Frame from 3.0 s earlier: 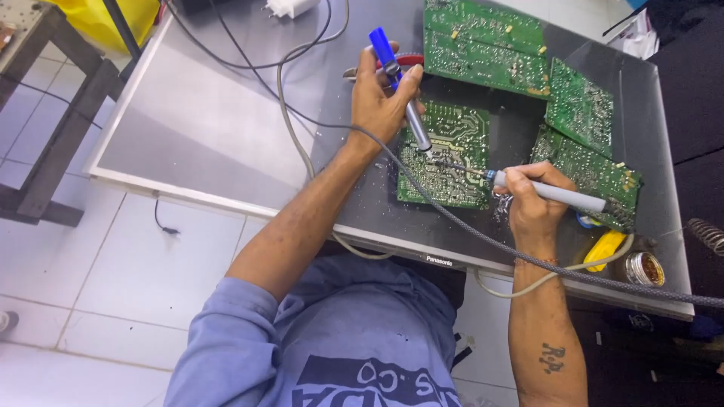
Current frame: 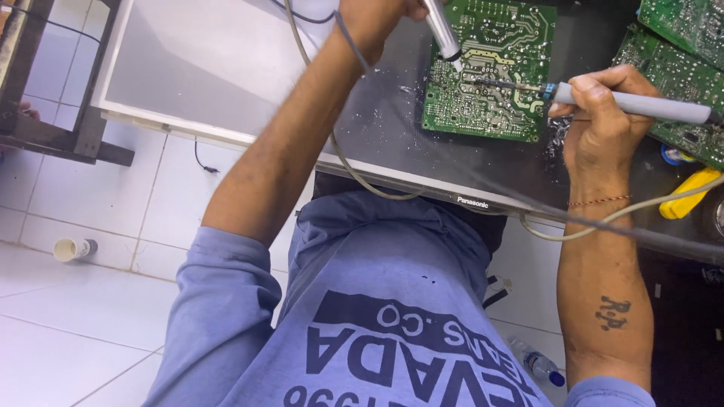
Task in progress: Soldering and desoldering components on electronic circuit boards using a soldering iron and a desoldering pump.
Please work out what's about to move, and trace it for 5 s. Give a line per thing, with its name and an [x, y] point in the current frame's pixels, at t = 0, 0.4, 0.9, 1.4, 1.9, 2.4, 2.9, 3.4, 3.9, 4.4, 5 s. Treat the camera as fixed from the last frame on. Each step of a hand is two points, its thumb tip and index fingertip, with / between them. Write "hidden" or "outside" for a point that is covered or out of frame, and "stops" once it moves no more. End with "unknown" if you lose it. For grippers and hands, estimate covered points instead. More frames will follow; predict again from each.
grey soldering iron: [600, 99] [593, 101] [629, 116] [598, 139] [561, 129] [588, 135] [595, 138] [603, 139] [612, 140] [618, 125] [628, 83]
blue and silver desoldering pump: hidden [419, 26] [385, 67] [433, 81] [413, 64] [415, 63] [486, 121] [498, 108] [512, 92] [483, 63] [415, 25]
square green circuit board with heatsink: [490, 70] [490, 70] [490, 70] [491, 67] [485, 61] [486, 58] [484, 57] [484, 52] stops
right hand: [579, 83]/[581, 95] [574, 88]/[572, 88] [636, 97]/[626, 99] [580, 130]/[600, 107] [546, 131]/[564, 96] [605, 139]/[598, 102] [588, 125]/[595, 114] [598, 132]/[605, 121] [615, 132]/[619, 121] [614, 110]/[620, 99] [621, 64]/[615, 70]

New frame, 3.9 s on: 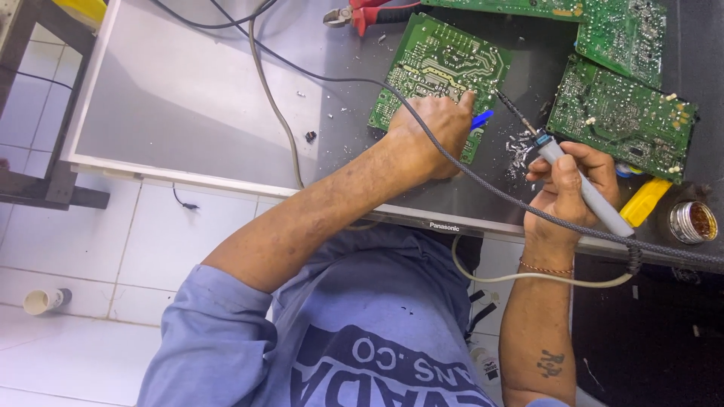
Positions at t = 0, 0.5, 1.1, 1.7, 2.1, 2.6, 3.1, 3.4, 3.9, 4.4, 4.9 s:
grey soldering iron: [563, 165] [566, 151] [571, 114] [563, 111] [566, 112] [565, 112] [567, 114] [565, 113] [559, 113] [558, 106] [556, 111]
blue and silver desoldering pump: [471, 124] [442, 100] [376, 68] [369, 83] [368, 79] [373, 91] [402, 25] [398, 48] [458, 147] [404, 75] [390, 109]
square green circuit board with heatsink: [441, 88] [444, 87] [441, 87] [438, 87] [441, 86] [446, 95] [456, 102] [460, 107] [475, 86] [478, 83] [476, 79]
left hand: [448, 156]/[468, 90] [435, 110]/[447, 96] [418, 62]/[394, 57] [410, 66]/[392, 69] [412, 60]/[397, 65] [412, 91]/[394, 99] [426, 45]/[408, 33] [417, 71]/[397, 68] [475, 164]/[453, 153] [433, 82]/[411, 82] [425, 95]/[420, 93]
right hand: [564, 158]/[567, 147] [561, 138]/[565, 128] [562, 97]/[558, 102] [552, 96]/[550, 99] [556, 95]/[555, 100] [552, 94]/[550, 97] [553, 93]/[551, 96] [549, 92]/[546, 96] [542, 93]/[539, 97] [544, 89]/[543, 93] [540, 95]/[538, 97]

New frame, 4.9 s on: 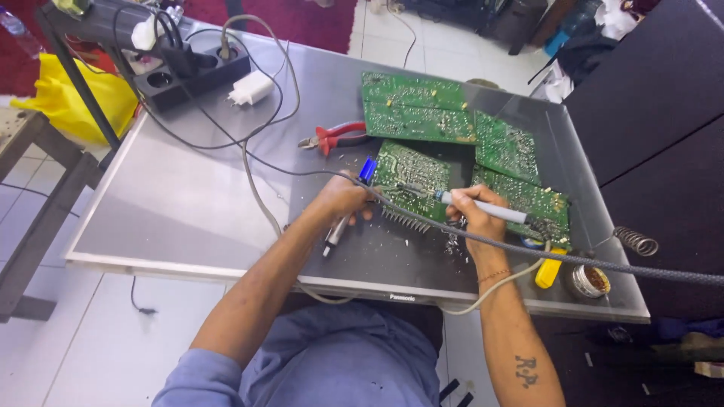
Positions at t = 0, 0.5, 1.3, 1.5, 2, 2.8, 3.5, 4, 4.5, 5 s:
grey soldering iron: [466, 202] [461, 205] [465, 207] [465, 208] [467, 211] [466, 218] [461, 225] [461, 225] [456, 229] [464, 225]
blue and silver desoldering pump: [350, 206] [345, 199] [348, 200] [346, 203] [346, 187] stops
left hand: [375, 194]/[371, 193] [374, 186]/[368, 189] [374, 187]/[365, 188] [377, 190]/[361, 191] [374, 174]/[356, 178] [376, 180]/[361, 177] [377, 180]/[361, 178] [376, 179]/[361, 178] [376, 177]/[365, 174] [377, 177]/[370, 162]
right hand: [453, 192]/[453, 194] [451, 195]/[450, 195] [454, 198]/[454, 195] [458, 199]/[454, 199] [457, 202]/[455, 199] [456, 210]/[456, 206] [451, 215]/[452, 214] [451, 216]/[452, 214] [446, 219]/[448, 216] [454, 217]/[454, 214]

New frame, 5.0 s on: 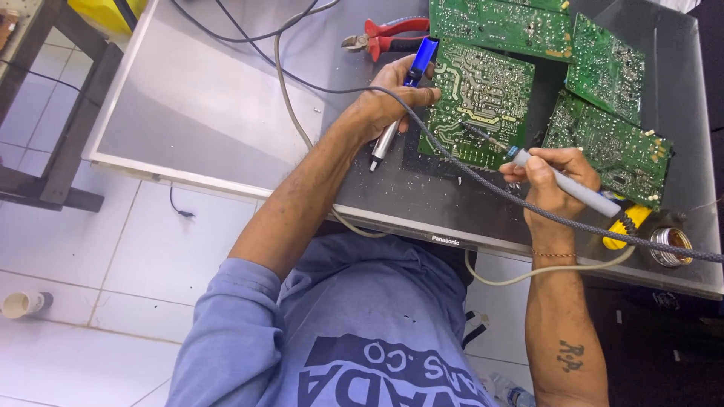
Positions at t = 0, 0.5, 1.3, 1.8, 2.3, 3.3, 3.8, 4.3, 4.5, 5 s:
grey soldering iron: [543, 170] [545, 170] [548, 167] [544, 166] [542, 166] [545, 168] [535, 174] [534, 172] [534, 173] [521, 181]
left hand: [440, 97]/[433, 75] [441, 95]/[433, 78] [441, 94]/[433, 78] [440, 94]/[433, 77] [439, 94]/[433, 75] [440, 94]/[435, 77] [438, 93]/[435, 77] [437, 94]/[435, 72] [437, 94]/[435, 75] [436, 95]/[423, 88]
right hand: [532, 158]/[531, 154] [535, 156]/[534, 153] [540, 153]/[536, 155] [535, 152]/[531, 155] [533, 152]/[530, 153] [537, 154]/[535, 158] [526, 160]/[526, 158] [526, 159]/[526, 157] [523, 159]/[523, 157] [513, 167]/[517, 163]

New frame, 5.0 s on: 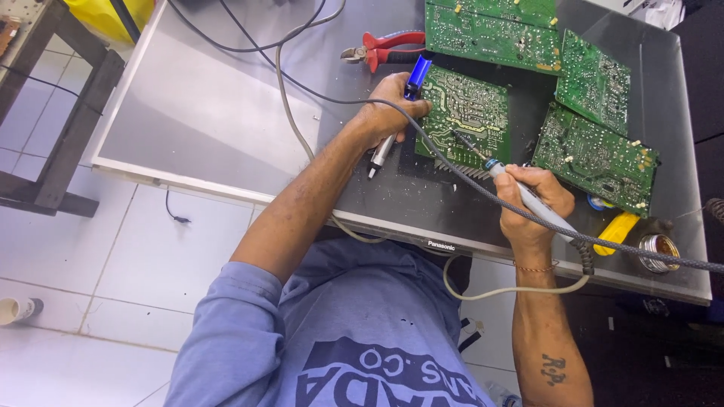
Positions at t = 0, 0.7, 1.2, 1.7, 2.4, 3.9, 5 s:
grey soldering iron: [515, 187] [530, 174] stops
blue and silver desoldering pump: [398, 116] [399, 116] [398, 116] [434, 56] [441, 53] [411, 59] [416, 60]
left hand: [432, 104]/[420, 97] [433, 103]/[420, 101] [432, 102]/[419, 104] [460, 5]/[457, 2] [466, 30]/[447, 2] [421, 30]/[405, 19] [431, 38]/[413, 19]
right hand: [507, 173]/[511, 170] [522, 158]/[521, 165] stops

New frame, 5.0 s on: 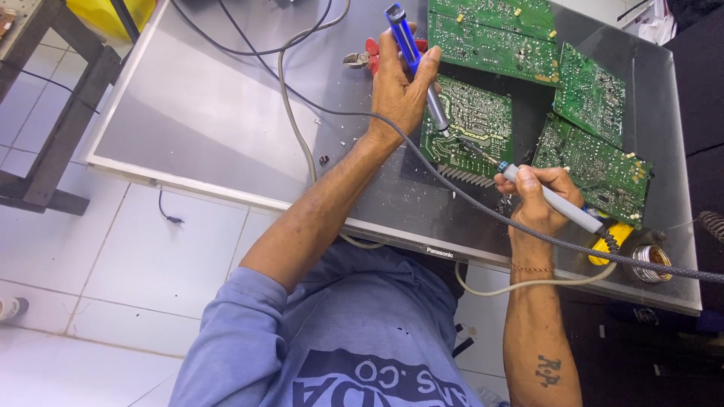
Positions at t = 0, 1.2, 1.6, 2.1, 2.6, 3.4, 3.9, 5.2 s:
blue and silver desoldering pump: [419, 70] [417, 71] [417, 71] [419, 72] [419, 71] [418, 73] [410, 52] [457, 65]
left hand: [434, 50]/[416, 30] [433, 50]/[415, 32] [434, 50]/[415, 31] [433, 51]/[415, 33] [434, 51]/[415, 33] [432, 51]/[415, 33] [424, 13]/[429, 5] [491, 29]/[478, 3]

